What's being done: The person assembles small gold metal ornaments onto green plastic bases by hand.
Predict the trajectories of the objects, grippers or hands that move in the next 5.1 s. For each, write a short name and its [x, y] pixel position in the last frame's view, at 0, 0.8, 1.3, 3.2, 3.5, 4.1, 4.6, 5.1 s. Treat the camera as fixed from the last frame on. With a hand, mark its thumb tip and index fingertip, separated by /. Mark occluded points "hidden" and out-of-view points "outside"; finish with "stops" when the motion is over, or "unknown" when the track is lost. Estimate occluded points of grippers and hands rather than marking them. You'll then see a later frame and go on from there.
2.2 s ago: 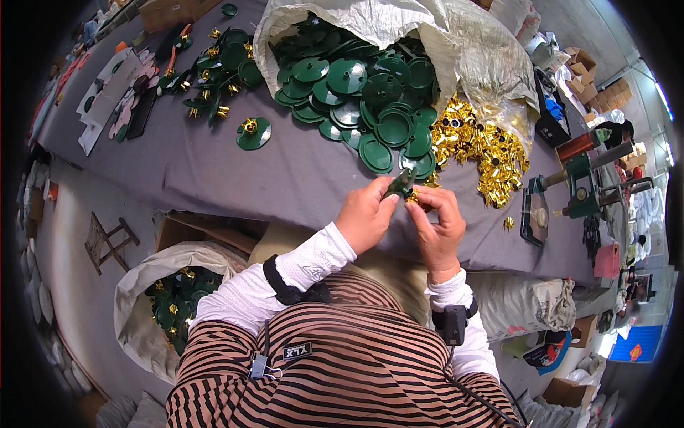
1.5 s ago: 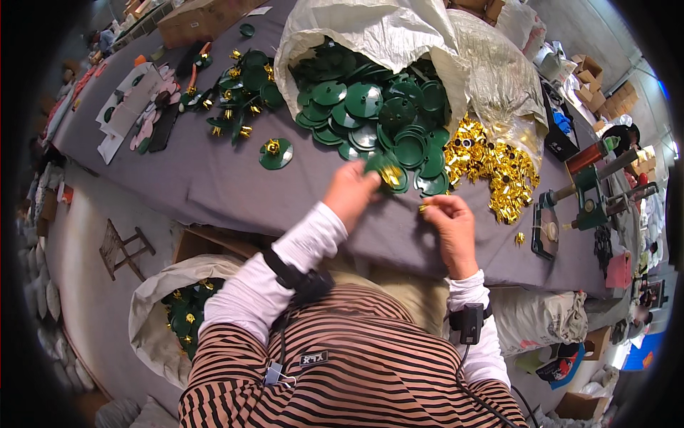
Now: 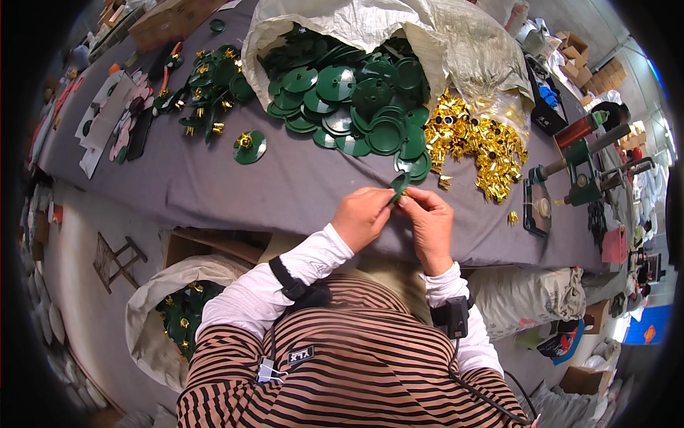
green plastic disc: [413, 164] [415, 158] [405, 176] hidden hidden hidden hidden hidden
green plastic disc: hidden hidden hidden [403, 161] [404, 158] [397, 177] [387, 180] hidden
gold metal ornament: [445, 182] [443, 186] [417, 187] hidden hidden hidden hidden hidden
gold metal ornament: hidden hidden hidden [415, 167] [416, 165] [399, 188] [392, 188] hidden
handful of gold metal ornaments: hidden hidden hidden [425, 178] [425, 173] [406, 203] [404, 205] [446, 190]
left hand: [389, 205]/[395, 192] [414, 174]/[409, 166] [401, 187]/[392, 183] [397, 164]/[399, 160] [400, 171]/[400, 161] [383, 190]/[391, 176] [380, 196]/[383, 182] [354, 110]/[348, 100]
right hand: [402, 198]/[405, 188] [444, 191]/[451, 182] [418, 193]/[425, 179] [418, 176]/[424, 162] [419, 174]/[426, 163] [403, 185]/[397, 185] [400, 186]/[394, 186] [465, 173]/[448, 169]

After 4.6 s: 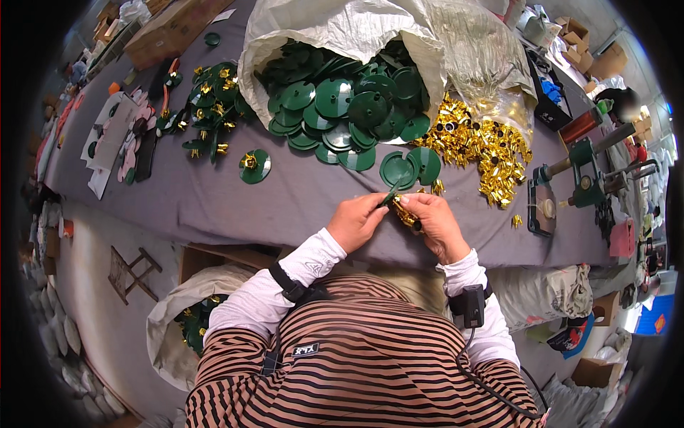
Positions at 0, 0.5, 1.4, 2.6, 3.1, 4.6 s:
green plastic disc: [398, 170] [398, 170] [415, 179] [401, 189] [407, 200] hidden
handful of gold metal ornaments: [408, 217] [449, 199] [430, 198] [421, 212] [421, 218] [455, 208]
left hand: [384, 209]/[388, 195] [354, 128]/[348, 118] [410, 190]/[410, 183] [397, 203]/[399, 194] [396, 218]/[404, 201] [370, 137]/[369, 126]
right hand: [404, 199]/[398, 198] [468, 182]/[451, 178] [420, 203]/[429, 188] [413, 210]/[419, 193] [413, 215]/[416, 200] [468, 194]/[453, 188]

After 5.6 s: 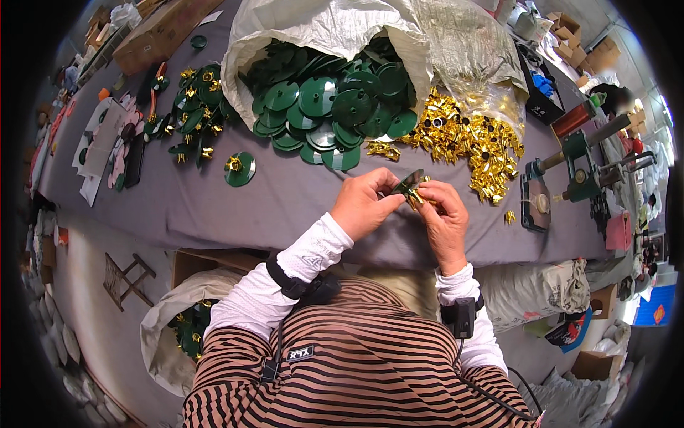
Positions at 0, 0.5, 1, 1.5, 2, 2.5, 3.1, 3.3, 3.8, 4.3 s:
green plastic disc: [407, 183] [407, 203] [399, 206] hidden hidden hidden hidden hidden hidden hidden
green plastic disc: [341, 155] [341, 155] [341, 155] [341, 155] [355, 151] [390, 188] [398, 198] [397, 205] [222, 85] hidden
handful of gold metal ornaments: [417, 199] [416, 221] [406, 232] [430, 198] [440, 209] hidden hidden hidden hidden hidden
gold metal ornament: hidden hidden hidden [429, 187] [441, 199] [404, 201] [403, 206] [401, 215] [231, 76] hidden
left hand: [400, 199]/[395, 191] [400, 217]/[396, 209] [392, 220]/[390, 211] [295, 118]/[287, 113] [342, 157]/[349, 146] [386, 194]/[384, 187] [390, 213]/[392, 202] [387, 220]/[393, 209] [248, 102]/[241, 104] [367, 172]/[360, 144]
right hand: [419, 200]/[420, 192] [420, 219]/[421, 214] [408, 216]/[410, 211] [434, 195]/[431, 185] [437, 204]/[444, 191] [404, 207]/[412, 189] [404, 213]/[409, 205] [404, 213]/[407, 209] [456, 187]/[440, 186] [441, 204]/[435, 195]

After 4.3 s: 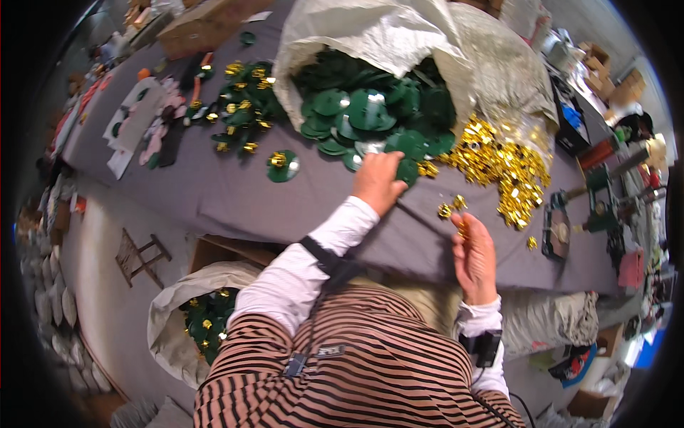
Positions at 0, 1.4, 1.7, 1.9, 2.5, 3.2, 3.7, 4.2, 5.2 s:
green plastic disc: [402, 171] [280, 81] hidden hidden hidden hidden hidden hidden hidden
green plastic disc: [407, 147] [407, 147] [407, 147] [404, 155] [424, 193] [407, 204] hidden hidden hidden
green plastic disc: [387, 173] [387, 173] [387, 173] [387, 173] [387, 173] [387, 173] [382, 183] [386, 191] [413, 211]
gold metal ornament: [463, 229] [288, 76] hidden hidden hidden hidden hidden hidden hidden
gold metal ornament: [444, 211] [444, 211] [447, 209] [454, 209] [432, 204] [414, 213] hidden hidden hidden
gold metal ornament: [458, 202] [458, 202] [453, 217] [461, 217] [444, 219] [422, 236] [464, 217] [435, 211] [423, 218]
left hand: [404, 185]/[400, 157] [301, 103]/[287, 96] [391, 152]/[387, 130] [399, 167]/[392, 142] [418, 209]/[416, 198] [402, 214]/[402, 203] [388, 184]/[380, 164] [386, 204]/[382, 173] [409, 232]/[412, 198]
right hand: [470, 223]/[465, 214] [451, 207]/[459, 194] [442, 217]/[449, 202] [450, 216]/[456, 205] [430, 214]/[439, 201] [427, 215]/[428, 210] [469, 212]/[466, 204] [436, 215]/[437, 203] [425, 222]/[428, 213]

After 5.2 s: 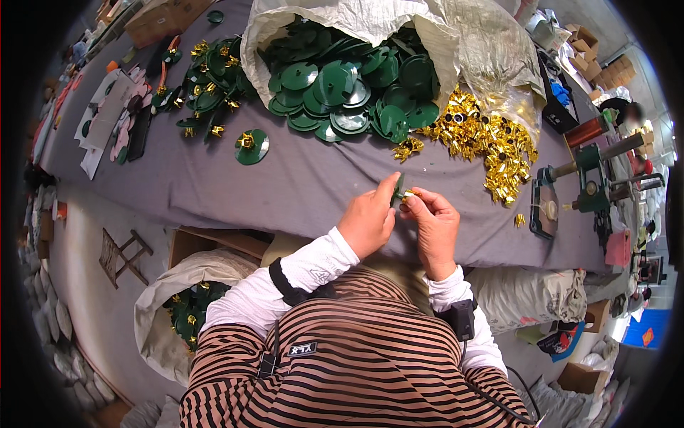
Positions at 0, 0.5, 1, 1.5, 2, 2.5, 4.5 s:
green plastic disc: [398, 190] [406, 183] [226, 72] hidden hidden hidden hidden
green plastic disc: hidden hidden hidden [345, 107] [402, 168] [407, 178] hidden
gold metal ornament: [407, 196] [406, 194] [221, 55] hidden hidden hidden hidden
handful of gold metal ornaments: [407, 148] [407, 148] [416, 150] [450, 166] [425, 189] [422, 189] hidden
left hand: [392, 211]/[394, 175] [393, 208]/[401, 173] [259, 72]/[232, 61] [354, 119]/[336, 95] [400, 179]/[397, 163] [403, 196]/[403, 178] [378, 176]/[378, 163]
right hand: [410, 199]/[412, 190] [411, 195]/[411, 186] [408, 157]/[420, 142] [445, 167]/[450, 158] [417, 189]/[425, 173] [415, 195]/[420, 179] [418, 185]/[421, 176]

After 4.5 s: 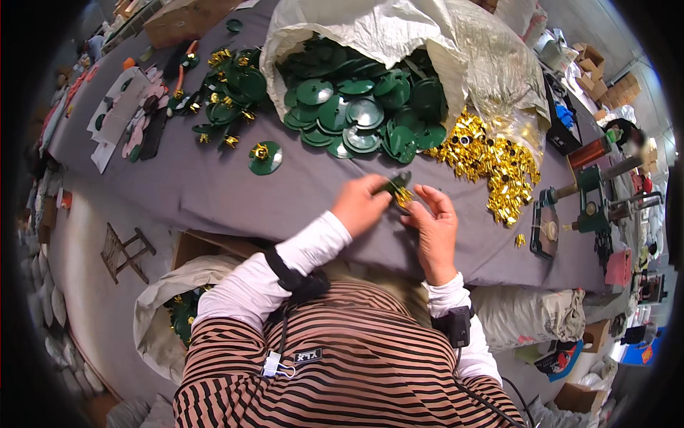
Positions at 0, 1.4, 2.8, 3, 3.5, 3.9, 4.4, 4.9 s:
green plastic disc: hidden hidden [386, 141] [390, 142] [395, 153] [374, 170] [386, 186] [404, 201]
gold metal ornament: hidden hidden [448, 191] [467, 183] [457, 183] [445, 187] [446, 204] [410, 215]
left hand: [384, 190]/[385, 178] [405, 205]/[404, 197] [364, 154]/[370, 128] [372, 154]/[377, 124] [379, 160]/[387, 149] [360, 162]/[371, 158] [382, 191]/[379, 160] [397, 214]/[398, 199]
right hand: [422, 200]/[425, 192] [428, 209]/[428, 201] [446, 192]/[455, 186] [462, 178]/[468, 181] [454, 176]/[450, 170] [439, 187]/[444, 175] [443, 208]/[444, 200] [416, 217]/[416, 209]

